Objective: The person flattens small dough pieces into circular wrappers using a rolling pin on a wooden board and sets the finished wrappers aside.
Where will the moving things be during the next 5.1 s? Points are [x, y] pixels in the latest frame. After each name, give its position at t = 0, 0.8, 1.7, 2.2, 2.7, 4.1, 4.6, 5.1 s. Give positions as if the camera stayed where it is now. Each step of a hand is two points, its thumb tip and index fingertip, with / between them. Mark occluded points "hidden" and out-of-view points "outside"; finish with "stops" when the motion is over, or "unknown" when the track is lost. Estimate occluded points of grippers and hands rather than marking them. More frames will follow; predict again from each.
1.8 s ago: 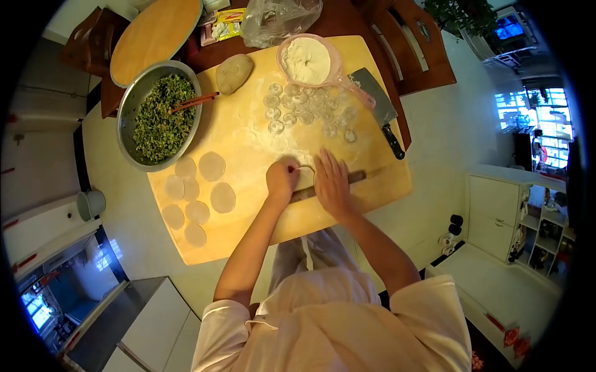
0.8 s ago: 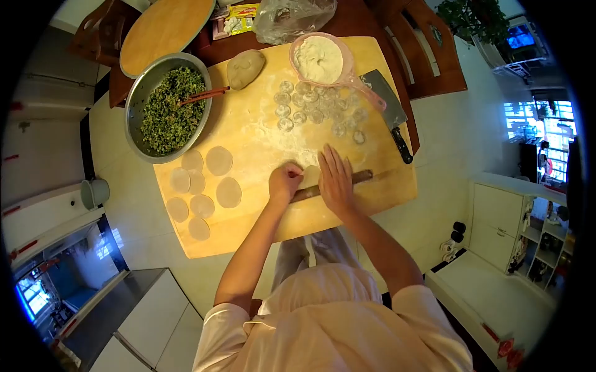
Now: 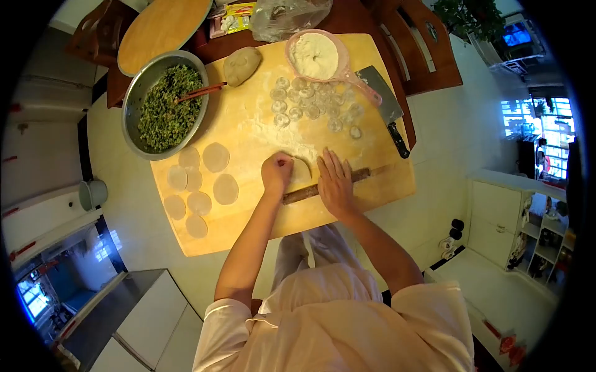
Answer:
wooden rolling pin: [327, 186] [327, 169] [328, 167] [328, 174] [328, 180] [324, 187] [350, 166] [336, 186]
round dough wrapper: [298, 170] [307, 166] [307, 163] [306, 166] [305, 171] [231, 218] stops
small dough piece: [281, 120] [281, 120] [281, 120] [281, 120] [281, 120] [281, 120] [283, 118] [309, 163]
left hand: [291, 162]/[291, 161] [300, 161]/[299, 160] [298, 157]/[298, 159] [298, 157]/[297, 159] [296, 162]/[296, 164] [228, 187]/[227, 181] [281, 119]/[277, 118] [307, 163]/[303, 161]
right hand: [321, 172]/[322, 155] [315, 147]/[314, 128] [315, 148]/[315, 129] [316, 160]/[319, 141] [318, 168]/[321, 150] [325, 197]/[321, 183] [351, 173]/[350, 159] [337, 195]/[332, 182]

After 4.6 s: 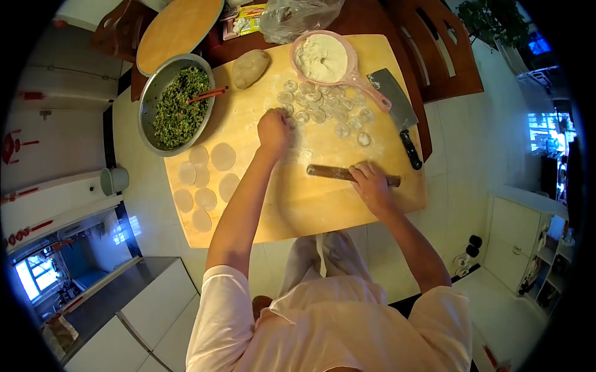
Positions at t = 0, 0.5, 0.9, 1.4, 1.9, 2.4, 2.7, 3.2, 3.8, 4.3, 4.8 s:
wooden rolling pin: [354, 175] [338, 194] [327, 182] [326, 190] [330, 197] [330, 195] [326, 191] [325, 198] [324, 181] [321, 172] [320, 173]
small dough piece: [289, 122] [311, 169] [311, 173] [312, 178] [313, 182] [310, 183] [309, 181] [309, 180] [304, 180] [304, 171] [301, 172]
left hand: [286, 123]/[283, 121] [308, 169]/[304, 167] [319, 175]/[317, 175] [312, 176]/[311, 176] [308, 176]/[307, 176] [303, 178]/[304, 177] [305, 172]/[304, 170] [300, 175]/[300, 174] [301, 178]/[302, 176] [301, 169]/[300, 169] [296, 168]/[296, 170]
right hand: [355, 182]/[354, 167] [338, 203]/[334, 190] [323, 160]/[323, 141] [323, 176]/[324, 156] [325, 190]/[326, 170] [324, 185]/[325, 166] [319, 178]/[322, 157] [324, 186]/[322, 167] [311, 161]/[312, 142] [308, 145]/[309, 126] [308, 147]/[308, 128]

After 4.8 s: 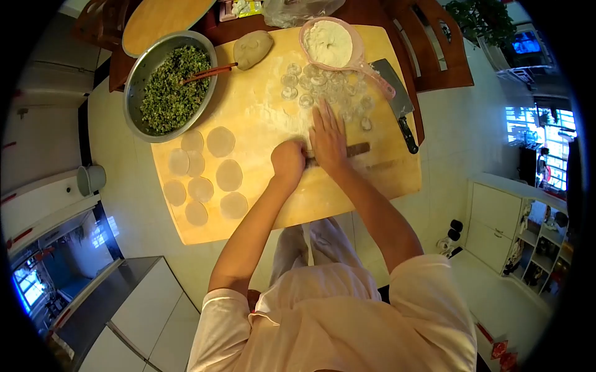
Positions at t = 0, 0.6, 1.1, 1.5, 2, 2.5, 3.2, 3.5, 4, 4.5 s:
wooden rolling pin: [329, 156] [328, 170] [327, 180] [328, 165] [325, 168] [323, 152] [324, 182] [330, 180] [360, 155] [352, 166]
small dough piece: [308, 155] [301, 165] [299, 159] [305, 157] [302, 158] [304, 153] [278, 176] [253, 190] stops
small dough piece: [305, 100] [305, 100] [305, 100] [305, 100] [305, 100] [305, 100] [305, 100] [305, 100] [307, 98] [328, 161]
left hand: [302, 152]/[301, 154] [295, 153]/[293, 154] [290, 149]/[290, 148] [297, 149]/[296, 150] [291, 147]/[293, 148] [296, 149]/[294, 151] [278, 173]/[275, 167] [257, 153]/[256, 151] [305, 104]/[305, 105] [326, 157]/[325, 154]

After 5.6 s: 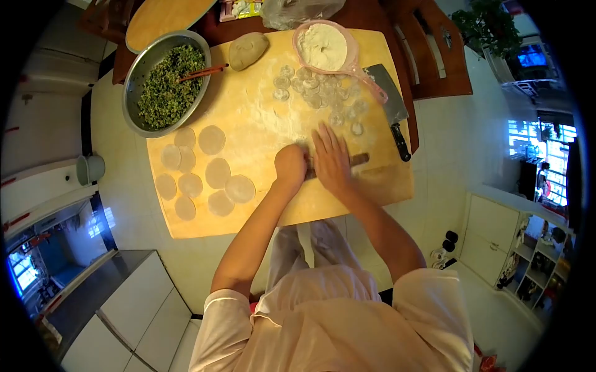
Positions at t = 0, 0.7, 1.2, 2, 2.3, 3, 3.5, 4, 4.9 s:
wooden rolling pin: [327, 168] [322, 165] [320, 159] [319, 165] [319, 182] [314, 163] [316, 171] [315, 177] [312, 153]
small dough piece: [309, 166] [305, 165] [302, 159] [300, 165] [296, 167] [302, 160] [296, 164] [292, 165] [294, 157]
left hand: [302, 158]/[302, 157] [302, 163]/[301, 164] [297, 157]/[296, 158] [296, 162]/[296, 161] [288, 163]/[289, 162] [293, 155]/[294, 155] [288, 156]/[286, 155] stops
right hand: [318, 154]/[318, 133] [309, 144]/[308, 124] [306, 137]/[305, 118] [304, 145]/[305, 125] [315, 175]/[315, 155] [304, 144]/[304, 123] [307, 157]/[307, 137] [308, 162]/[309, 143] [298, 125]/[299, 105]

